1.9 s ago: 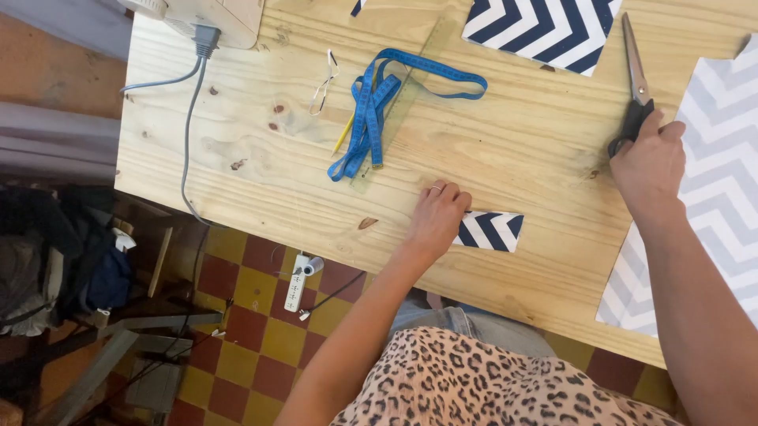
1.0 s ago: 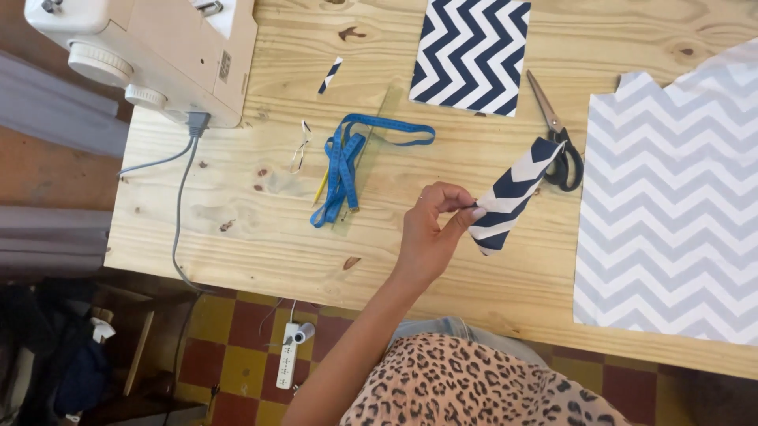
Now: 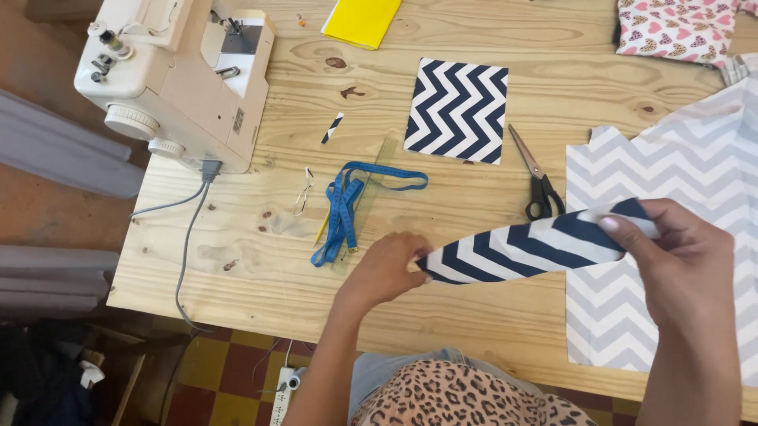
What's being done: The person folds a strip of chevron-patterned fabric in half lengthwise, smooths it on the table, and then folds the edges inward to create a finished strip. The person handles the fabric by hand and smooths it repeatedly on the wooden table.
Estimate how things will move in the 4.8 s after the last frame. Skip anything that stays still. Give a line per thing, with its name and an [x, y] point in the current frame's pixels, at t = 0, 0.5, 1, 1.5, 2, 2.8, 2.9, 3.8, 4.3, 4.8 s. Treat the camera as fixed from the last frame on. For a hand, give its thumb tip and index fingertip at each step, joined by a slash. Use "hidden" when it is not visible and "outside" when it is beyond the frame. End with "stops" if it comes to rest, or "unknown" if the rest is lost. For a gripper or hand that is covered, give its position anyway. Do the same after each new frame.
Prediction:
navy and white chevron fabric strip: [535, 247] [559, 241] [544, 242] [562, 221] [573, 261] [581, 238] [583, 243] [583, 208] [581, 213] [516, 223]
left hand: [426, 277]/[429, 261] [556, 228]/[552, 223] [565, 203]/[572, 199] [556, 190]/[560, 186] [546, 286]/[550, 266] [585, 218]/[581, 202] [573, 211]/[586, 206] [594, 223]/[594, 206] [570, 235]/[561, 163] [462, 245]/[455, 253]
right hand: [606, 220]/[618, 215] [635, 253]/[610, 205] [629, 229]/[590, 221] [615, 247]/[607, 227] [655, 257]/[636, 243] [636, 250]/[631, 236] [634, 226]/[635, 221] [624, 187]/[612, 182] [630, 184]/[634, 182] [648, 177]/[656, 179]

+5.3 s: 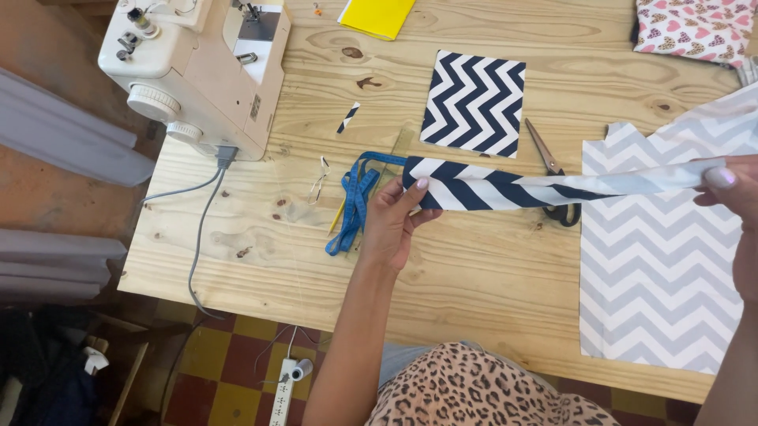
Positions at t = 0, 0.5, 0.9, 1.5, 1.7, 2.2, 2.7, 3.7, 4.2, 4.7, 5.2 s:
navy and white chevron fabric strip: [557, 189] [554, 183] [548, 198] [496, 220] [477, 250] [451, 248] [520, 254] [549, 271] [554, 267] [568, 246] [572, 253]
left hand: [426, 181]/[427, 176] [418, 182]/[411, 175] [419, 203]/[427, 201] [400, 225]/[404, 229] [400, 245]/[412, 251] [518, 270]/[520, 257] [515, 252]/[525, 251] [548, 270]/[557, 261] [553, 245]/[563, 242] [546, 234]/[562, 219] [551, 230]/[578, 229]
right hand: [713, 169]/[683, 177] [706, 176]/[708, 190] [693, 183]/[695, 195] [594, 211]/[598, 214] [548, 250]/[552, 254] [536, 254]/[540, 260] [539, 259]/[544, 252] [583, 261]/[590, 253] [600, 262]/[599, 259] [601, 247]/[620, 241] [616, 244]/[631, 237]

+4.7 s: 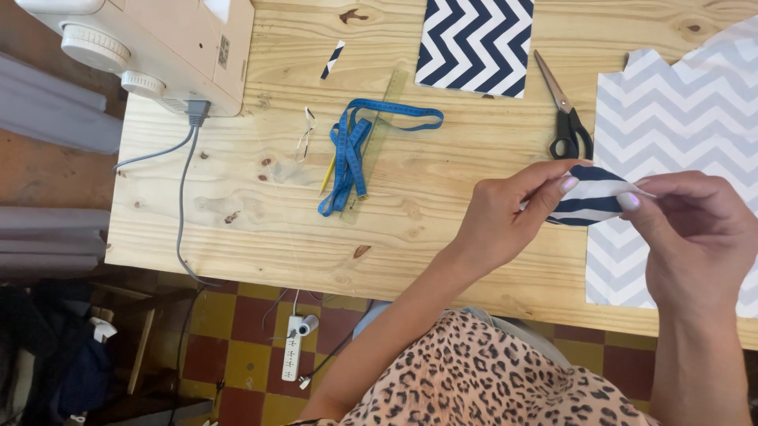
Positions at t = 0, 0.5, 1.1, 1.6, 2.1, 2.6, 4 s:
navy and white chevron fabric strip: [589, 196] [594, 205] [609, 194] [618, 193] [621, 190] [628, 193] [450, 186]
left hand: [564, 184]/[583, 165] [573, 179]/[607, 177] [578, 166]/[620, 163] [607, 179]/[625, 157] [605, 176]/[603, 165] [626, 190]/[641, 171] [569, 117]/[590, 102]
right hand: [625, 195]/[650, 188] [645, 192]/[665, 183] [675, 180]/[680, 177] [673, 179]/[683, 165] [657, 175]/[679, 174] [654, 181]/[678, 183] [592, 189]/[615, 179]

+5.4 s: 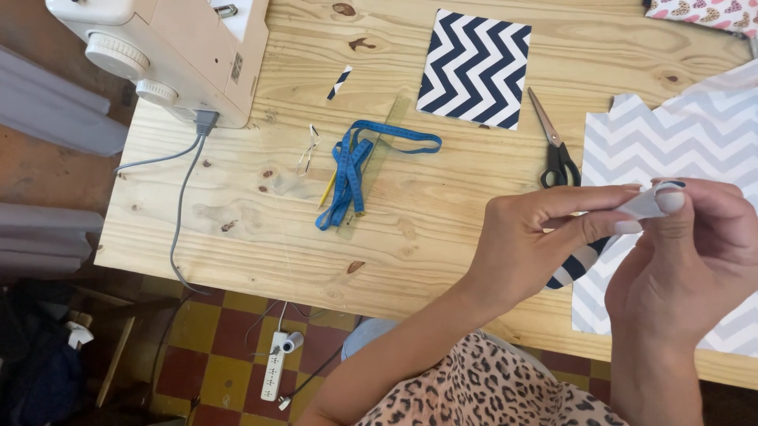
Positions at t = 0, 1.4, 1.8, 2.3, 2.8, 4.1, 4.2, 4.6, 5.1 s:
navy and white chevron fabric strip: [592, 248] [598, 197] [626, 195] [627, 198] [619, 211] [609, 220] [599, 224] [555, 233] [528, 214]
left hand: [625, 224]/[634, 195] [623, 214]/[608, 185] [611, 198]/[608, 191] [610, 195]/[607, 190] [607, 199]/[606, 193] [621, 179]/[628, 175] [616, 169]/[617, 159] [520, 131]/[520, 120] [433, 151]/[435, 144]
right hand: [670, 189]/[678, 196] [645, 196]/[666, 203] [645, 198]/[657, 195] [643, 201]/[663, 204] [650, 204]/[660, 212] [563, 226]/[581, 202] [563, 230]/[577, 197] [537, 271]/[565, 194] [598, 263]/[606, 231]

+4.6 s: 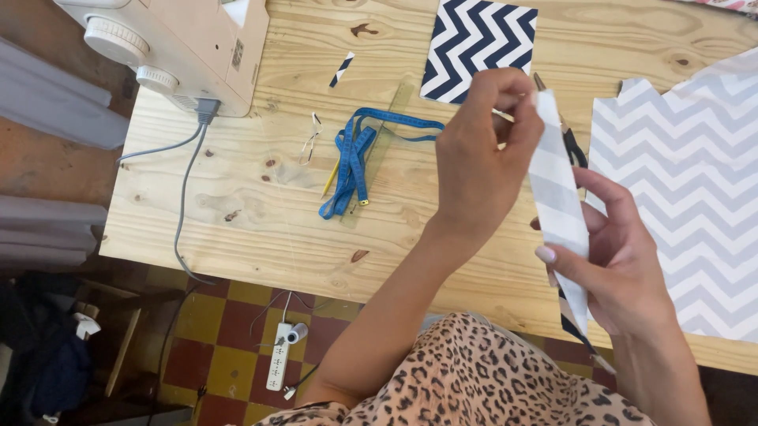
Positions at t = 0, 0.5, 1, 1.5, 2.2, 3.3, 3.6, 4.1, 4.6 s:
navy and white chevron fabric strip: [561, 213] [533, 196] [542, 198] [547, 198] [489, 221] [491, 213] [493, 216] [496, 217] [490, 220]
left hand: [526, 107]/[526, 96] [436, 132]/[439, 124] [432, 170]/[442, 160] [443, 169]/[447, 156] [424, 207]/[424, 199] [446, 225]/[451, 206] [448, 232]/[453, 210] [449, 233]/[455, 210] [456, 235]/[459, 213]
right hand: [542, 252]/[571, 175] [604, 245]/[612, 214] [638, 232]/[661, 207] [640, 234]/[658, 218] [542, 221]/[552, 221] [445, 253]/[460, 212] [445, 239]/[458, 208] [448, 241]/[460, 203] [498, 216]/[499, 213]

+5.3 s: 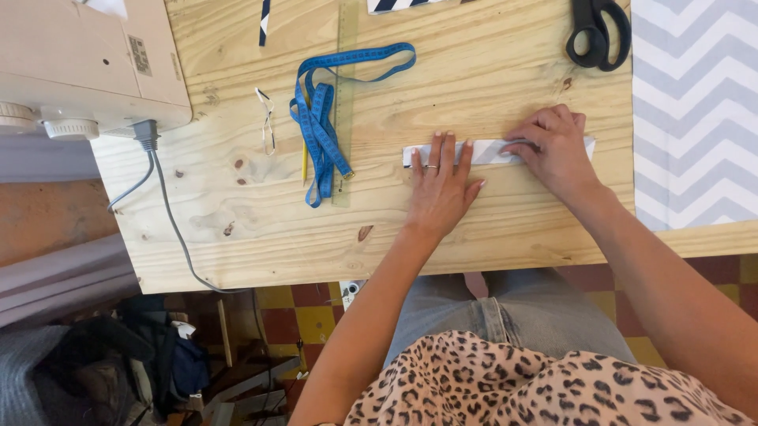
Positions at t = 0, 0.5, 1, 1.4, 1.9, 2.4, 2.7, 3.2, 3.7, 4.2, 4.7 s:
right hand: [505, 149]/[509, 140] [506, 139]/[511, 136] [512, 148]/[518, 135] [452, 192]/[460, 146] [480, 180]/[520, 130] [575, 143]/[574, 124] [585, 137]/[581, 130] [599, 133]/[585, 135] [574, 152]/[583, 130] [582, 142]/[578, 139] [593, 136]/[584, 138]

